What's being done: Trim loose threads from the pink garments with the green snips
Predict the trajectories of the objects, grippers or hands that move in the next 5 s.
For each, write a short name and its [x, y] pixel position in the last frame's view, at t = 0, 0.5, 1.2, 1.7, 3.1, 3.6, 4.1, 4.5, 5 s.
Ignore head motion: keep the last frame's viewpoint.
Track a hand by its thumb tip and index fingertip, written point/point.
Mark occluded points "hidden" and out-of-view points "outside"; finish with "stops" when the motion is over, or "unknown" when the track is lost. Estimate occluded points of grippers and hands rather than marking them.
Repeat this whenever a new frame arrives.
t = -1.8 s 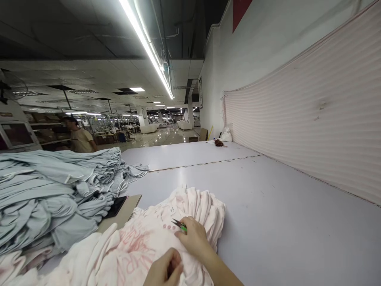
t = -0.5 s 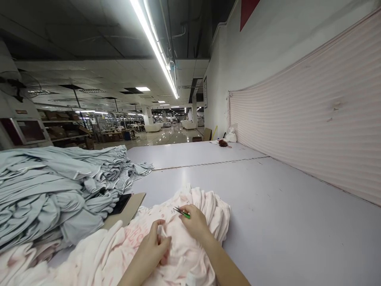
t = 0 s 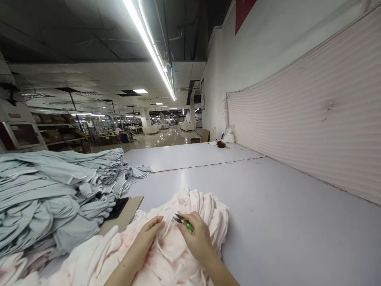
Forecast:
green thread snips: [185, 223] [175, 227] [186, 232] [182, 246] [181, 209] [185, 219] [178, 236] [187, 228] [185, 230]
pink printed garment: [164, 254] [162, 257] [169, 264] [170, 274] [183, 272] hidden hidden hidden hidden
pink printed garment: hidden hidden [143, 240] [143, 240] [152, 244] [167, 243] [156, 248] [158, 251] [156, 253]
left hand: [169, 221]/[168, 225] [165, 227]/[165, 233] [165, 242]/[163, 253] [165, 253]/[170, 265] [175, 250]/[173, 263] [163, 227]/[164, 230] [152, 222]/[155, 222] [163, 225]/[159, 232] [160, 222]/[156, 231]
right hand: [179, 224]/[177, 217] [175, 230]/[170, 226] [177, 233]/[181, 240] [171, 252]/[175, 258] [179, 210]/[177, 213] [181, 219]/[179, 221] [176, 234]/[177, 238] [179, 226]/[183, 238] [175, 234]/[176, 228]

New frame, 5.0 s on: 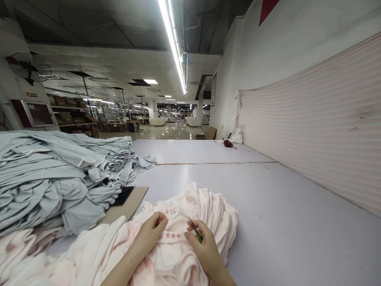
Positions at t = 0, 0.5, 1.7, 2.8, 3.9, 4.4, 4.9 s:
green thread snips: [196, 231] [202, 239] [188, 263] [191, 258] [197, 245] [188, 251] [182, 241]
pink printed garment: [170, 256] [174, 254] [174, 262] [177, 263] [177, 264] [171, 267] [168, 267]
left hand: [170, 219]/[164, 227] [168, 228]/[163, 232] [168, 266]/[176, 258] [168, 258]/[172, 255] [168, 265]/[171, 258] [166, 245]/[167, 240] [170, 240]/[168, 246]
right hand: [185, 233]/[186, 227] [192, 236]/[193, 245] [189, 269]/[182, 269] [188, 263]/[181, 256] [189, 248]/[185, 233] [193, 258]/[186, 256] [180, 247]/[176, 238]

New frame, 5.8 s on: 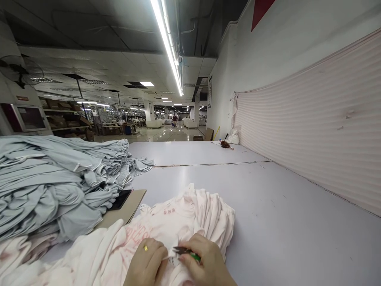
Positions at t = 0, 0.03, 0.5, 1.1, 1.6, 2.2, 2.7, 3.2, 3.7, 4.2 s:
green thread snips: [186, 252] [187, 251] [191, 228] [179, 217] [181, 219] [178, 223] [180, 220] [189, 224] [193, 218] [187, 226]
pink printed garment: [171, 269] [171, 268] [180, 273] hidden hidden hidden hidden hidden hidden hidden
pink printed garment: [155, 229] [155, 229] [155, 229] [166, 240] [167, 233] [167, 234] [170, 233] [175, 230] [179, 226] [172, 233]
left hand: [163, 252]/[167, 259] [163, 252]/[167, 259] [170, 263]/[173, 267] [163, 221]/[173, 218] [167, 212]/[168, 220] [167, 216]/[172, 222] [165, 211]/[168, 217] [169, 223]/[171, 231] [174, 235]/[176, 242] [171, 225]/[172, 218]
right hand: [184, 256]/[176, 249] [184, 256]/[176, 250] [185, 228]/[182, 225] [182, 219]/[178, 217] [179, 221]/[178, 217] [181, 228]/[177, 223] [182, 222]/[179, 219] [187, 224]/[183, 222] [189, 218]/[186, 214] [186, 229]/[183, 222]

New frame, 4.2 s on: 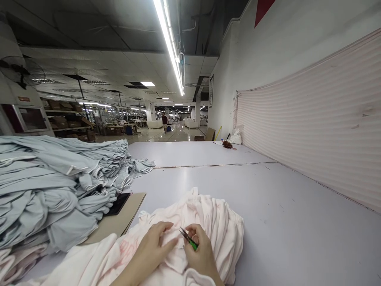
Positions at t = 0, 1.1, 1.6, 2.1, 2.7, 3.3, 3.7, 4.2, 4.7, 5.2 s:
green thread snips: [189, 239] [199, 242] [191, 258] [174, 214] [169, 228] [168, 231] [178, 224] [184, 226] [181, 229] [175, 232]
pink printed garment: [173, 261] [177, 262] [176, 268] [185, 274] hidden hidden hidden hidden hidden hidden
pink printed garment: hidden [152, 234] [152, 234] [149, 245] [153, 256] [153, 260] [158, 256] [169, 259] [167, 260] [159, 260]
left hand: [172, 238]/[173, 229] [165, 244]/[171, 248] [165, 248]/[170, 255] [172, 248]/[174, 255] [158, 226]/[155, 234] [160, 230]/[159, 235] [161, 230]/[156, 237] [156, 249]/[162, 261] [162, 240]/[158, 237] [162, 234]/[156, 243]
right hand: [188, 242]/[185, 234] [192, 242]/[187, 238] [187, 259]/[180, 254] [171, 219]/[169, 221] [168, 233]/[164, 228] [166, 235]/[162, 230] [172, 228]/[170, 219] [175, 227]/[175, 226] [176, 230]/[175, 228] [176, 237]/[172, 232]

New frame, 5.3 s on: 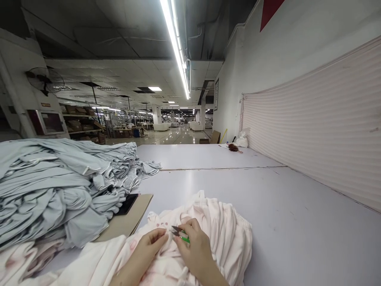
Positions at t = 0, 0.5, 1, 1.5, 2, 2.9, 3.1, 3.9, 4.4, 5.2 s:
green thread snips: [181, 234] [180, 233] [180, 231] [184, 243] [174, 222] [169, 230] [169, 227] [174, 229] [175, 228] [183, 231]
pink printed garment: [168, 260] [168, 261] [167, 260] [172, 267] [179, 275] hidden hidden hidden hidden hidden
pink printed garment: hidden hidden hidden hidden [156, 243] [157, 258] [159, 257] [161, 256] [161, 256] [169, 256]
left hand: [172, 234]/[168, 240] [170, 234]/[166, 241] [170, 233]/[166, 242] [163, 243]/[164, 253] [173, 265]/[176, 262] [166, 226]/[163, 227] [167, 229]/[165, 225] [164, 226]/[167, 221] [164, 226]/[166, 222] [166, 231]/[163, 235]
right hand: [180, 238]/[176, 231] [180, 234]/[175, 233] [180, 234]/[175, 232] [182, 243]/[176, 241] [174, 220]/[171, 223] [170, 233]/[166, 226] [173, 231]/[168, 229] [174, 232]/[169, 227] [174, 233]/[171, 227] [180, 230]/[175, 232]

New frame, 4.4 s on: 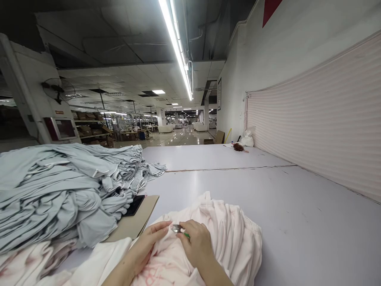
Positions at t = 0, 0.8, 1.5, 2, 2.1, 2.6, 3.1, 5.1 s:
green thread snips: [181, 230] [190, 233] [188, 237] [192, 229] [192, 228] [180, 219] [180, 224] [187, 225]
pink printed garment: [168, 258] [176, 259] [177, 262] [184, 264] [186, 265] hidden hidden hidden
pink printed garment: hidden hidden hidden hidden hidden [176, 253] [168, 255] [175, 261]
left hand: [170, 229]/[172, 224] [172, 233]/[170, 237] [168, 234]/[174, 238] [176, 245]/[179, 256] [178, 248]/[181, 260] [174, 239]/[170, 246] [169, 227]/[171, 229] [177, 243]/[177, 240]
right hand: [181, 235]/[177, 229] [187, 233]/[181, 234] [183, 237]/[177, 236] [187, 228]/[184, 229] [186, 227]/[184, 226] [178, 225]/[174, 222] [179, 227]/[175, 222] [179, 230]/[182, 236]

